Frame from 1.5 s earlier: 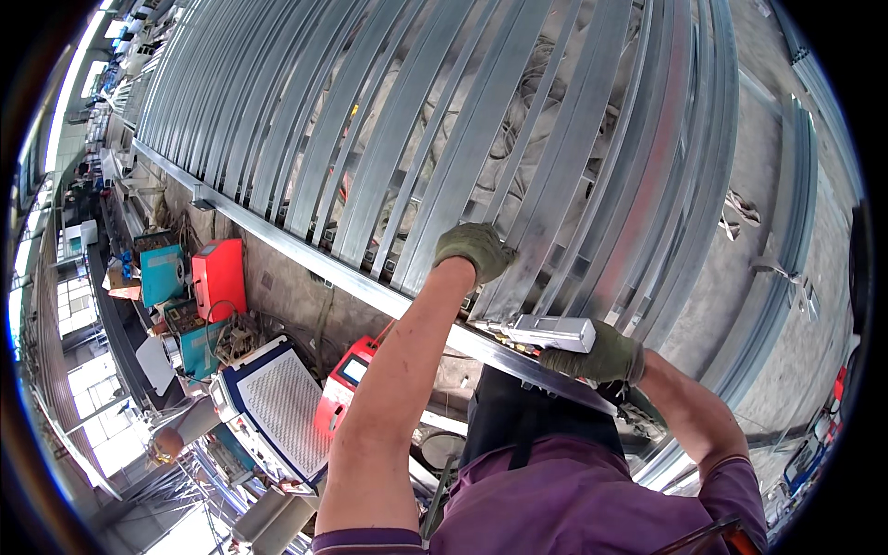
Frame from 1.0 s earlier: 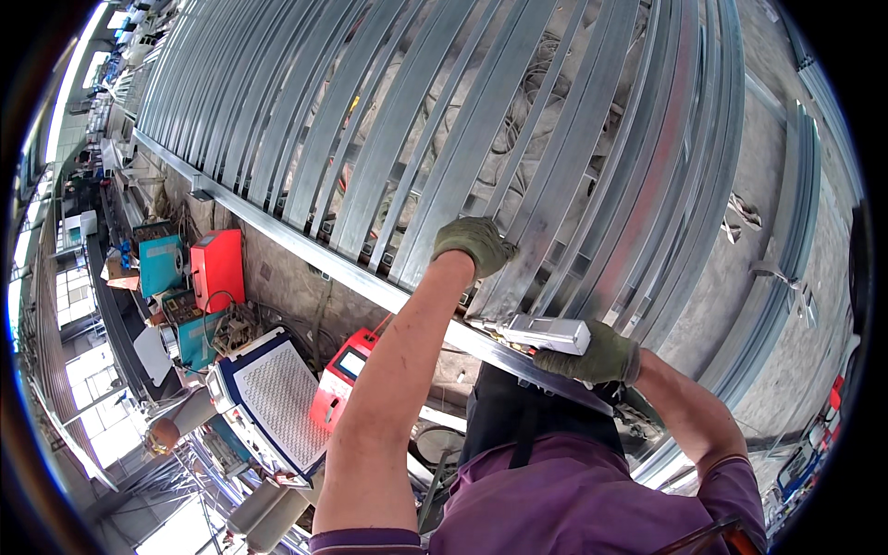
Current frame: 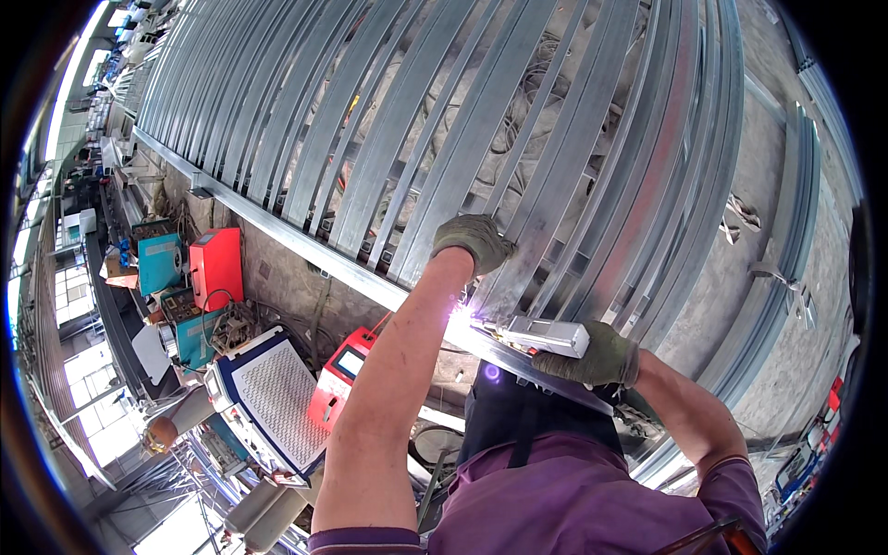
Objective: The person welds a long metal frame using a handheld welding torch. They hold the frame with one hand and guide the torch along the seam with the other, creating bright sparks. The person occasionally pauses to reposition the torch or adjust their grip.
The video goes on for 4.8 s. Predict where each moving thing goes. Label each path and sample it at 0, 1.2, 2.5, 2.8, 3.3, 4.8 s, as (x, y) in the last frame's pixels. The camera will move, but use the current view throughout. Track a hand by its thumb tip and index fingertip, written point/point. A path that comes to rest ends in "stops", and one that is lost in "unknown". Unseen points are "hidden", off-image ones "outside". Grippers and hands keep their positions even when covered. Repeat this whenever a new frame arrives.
silver handheld welding torch: (545, 336) (550, 338) (558, 341) (560, 342) (563, 344) (570, 348)
left hand: (510, 253)/(484, 241) (514, 245)/(481, 243) (512, 243)/(478, 258) stops
right hand: (537, 365)/(535, 342) (543, 371)/(541, 344) (552, 371)/(547, 346) (554, 373)/(551, 345) (556, 376)/(553, 348) (565, 380)/(561, 351)

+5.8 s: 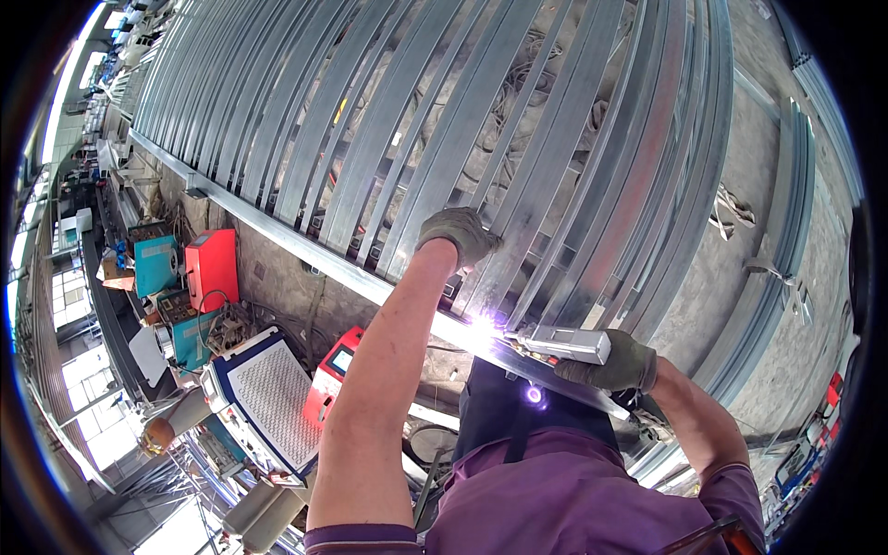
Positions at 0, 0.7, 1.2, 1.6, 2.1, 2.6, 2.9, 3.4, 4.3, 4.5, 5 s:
silver handheld welding torch: (566, 344) (574, 365) (566, 367) (535, 350) (505, 324) (508, 323) (508, 322) (510, 325) (516, 326) (516, 326) (541, 349)
left hand: (499, 235)/(464, 260) (495, 240)/(462, 264) (461, 216)/(440, 213) (478, 236)/(457, 237) (486, 238)/(462, 236) (488, 239)/(462, 234) (480, 239)/(462, 235) (487, 239)/(464, 235) (485, 240)/(461, 233) (473, 237)/(463, 234) (439, 196)/(416, 199)
right hand: (561, 375)/(556, 346) (564, 397)/(568, 373) (547, 399)/(554, 371) (518, 382)/(528, 357) (493, 354)/(498, 327) (498, 358)/(501, 325) (498, 354)/(503, 327) (500, 353)/(504, 324) (503, 355)/(513, 332) (505, 356)/(516, 335) (523, 382)/(523, 350)

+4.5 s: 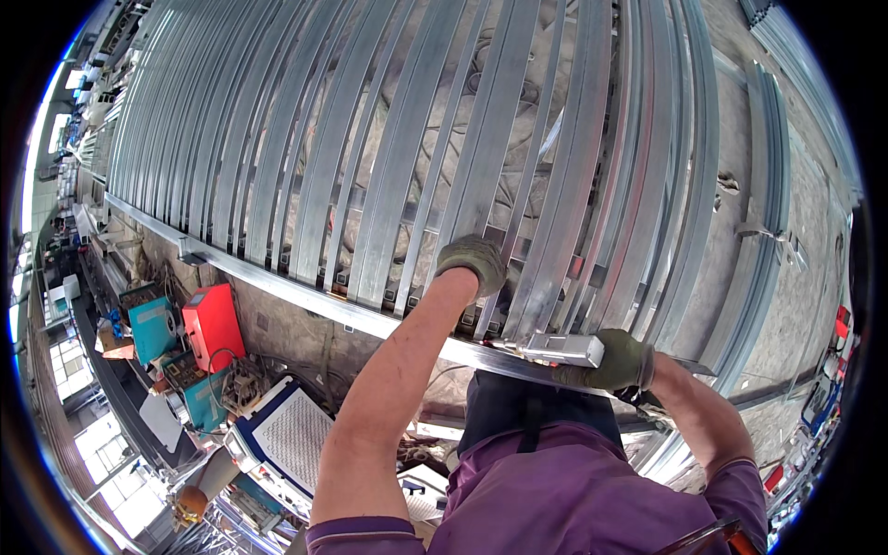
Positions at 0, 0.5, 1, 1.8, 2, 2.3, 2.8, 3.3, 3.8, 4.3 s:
silver handheld welding torch: (561, 348) (590, 365) (562, 355) (625, 311) (627, 312) (629, 312) (571, 347) (506, 325) stops
left hand: (498, 268)/(484, 265) (463, 235)/(435, 239) (458, 246)/(434, 246) (502, 289)/(427, 251) (501, 289)/(426, 251) (495, 287)/(427, 249) (453, 257)/(427, 251) (460, 258)/(427, 258) (462, 261)/(429, 258) (463, 261)/(430, 251)
right hand: (558, 379)/(559, 355) (581, 399)/(573, 370) (554, 388)/(549, 360) (614, 340)/(610, 318) (617, 342)/(612, 318) (621, 346)/(613, 321) (565, 381)/(555, 353) (499, 355)/(494, 328) stops

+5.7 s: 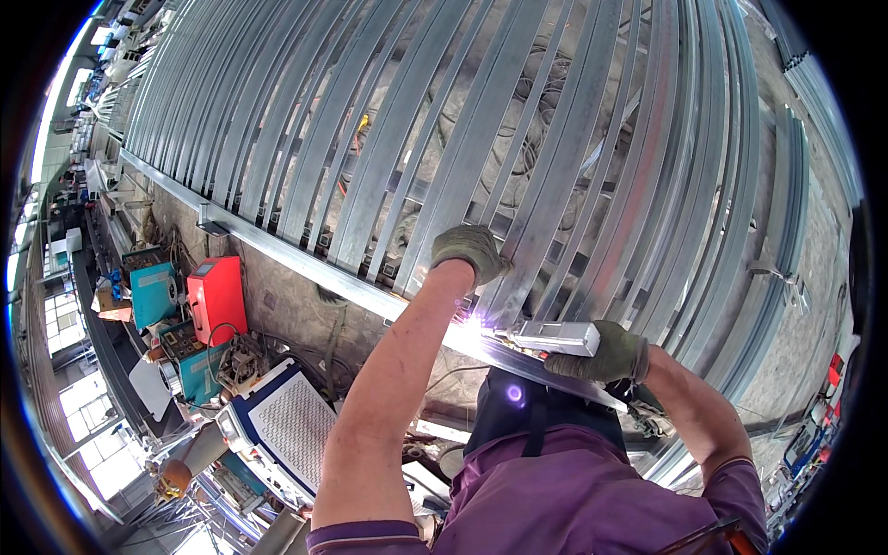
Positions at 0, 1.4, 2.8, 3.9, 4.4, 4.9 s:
silver handheld welding torch: (556, 337) (564, 339) (570, 343) (577, 344) stops
left hand: (513, 264)/(477, 245) (511, 263)/(476, 253) (511, 263)/(472, 263) (508, 261)/(470, 275) stops
right hand: (550, 372)/(548, 344) (559, 372)/(555, 347) (566, 374)/(560, 347) (571, 375)/(564, 349) stops

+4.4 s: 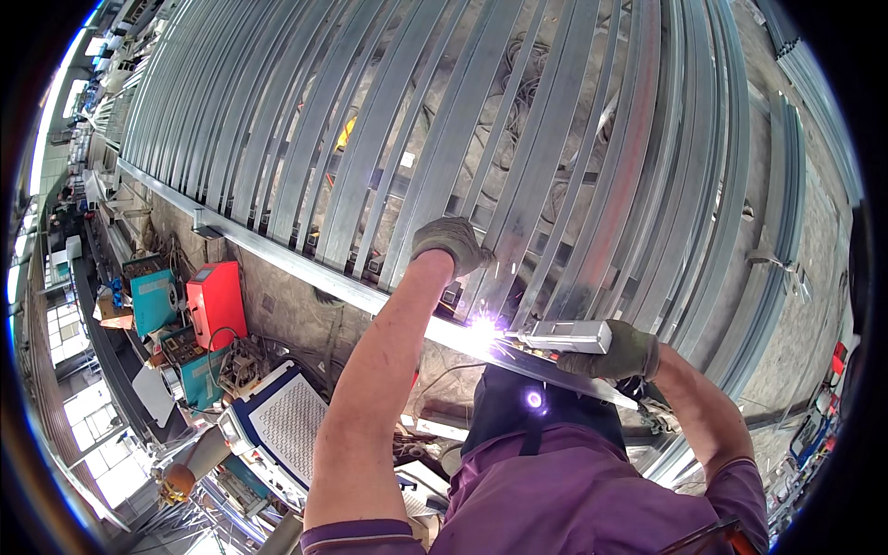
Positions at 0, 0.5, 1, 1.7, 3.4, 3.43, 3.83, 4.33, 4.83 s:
silver handheld welding torch: (568, 336) (569, 338) (572, 339) (586, 346) (514, 322) stops
left hand: (495, 254)/(455, 268) (491, 254)/(454, 267) (491, 253)/(453, 267) (462, 234)/(434, 228) (470, 239)/(456, 237) stops
right hand: (561, 367)/(556, 341) (564, 369)/(557, 339) (567, 370)/(562, 343) (573, 380)/(565, 346) (507, 352)/(505, 328) stops

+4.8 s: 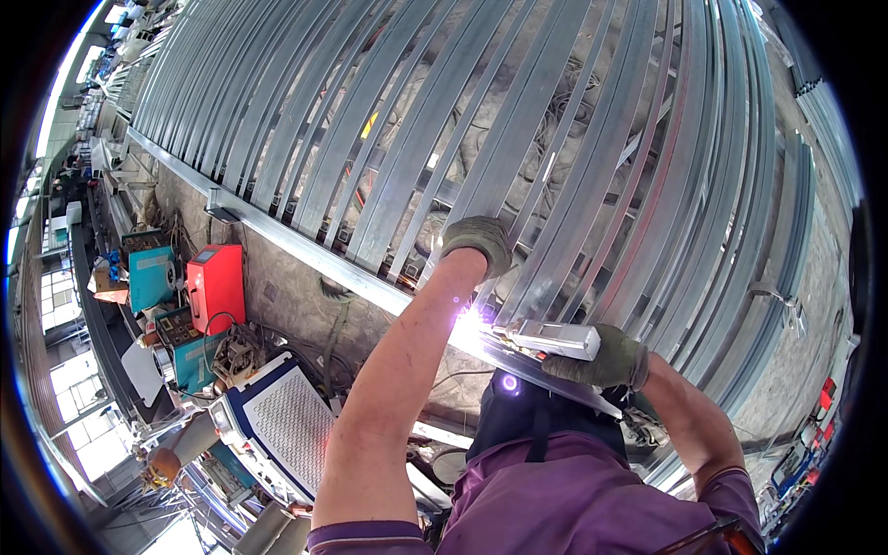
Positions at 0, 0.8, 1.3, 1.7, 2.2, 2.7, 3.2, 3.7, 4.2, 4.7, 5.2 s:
silver handheld welding torch: (556, 340) (585, 357) (640, 395) (643, 412) (598, 383) (557, 374) (515, 326) (501, 303) stops
left hand: (505, 250)/(490, 246) (495, 248)/(476, 254) (435, 399)/(433, 399) (421, 380)/(418, 381) (428, 284)/(416, 281) (461, 251)/(441, 241) (455, 253)/(438, 235) (458, 255)/(434, 249) stops
right hand: (547, 371)/(544, 342) (574, 390)/(575, 361) (619, 423)/(626, 399) (622, 436)/(631, 417) (577, 410)/(584, 388) (535, 398)/(542, 375) (501, 361)/(506, 332) (491, 334)/(487, 312) (488, 334)/(486, 315) stops

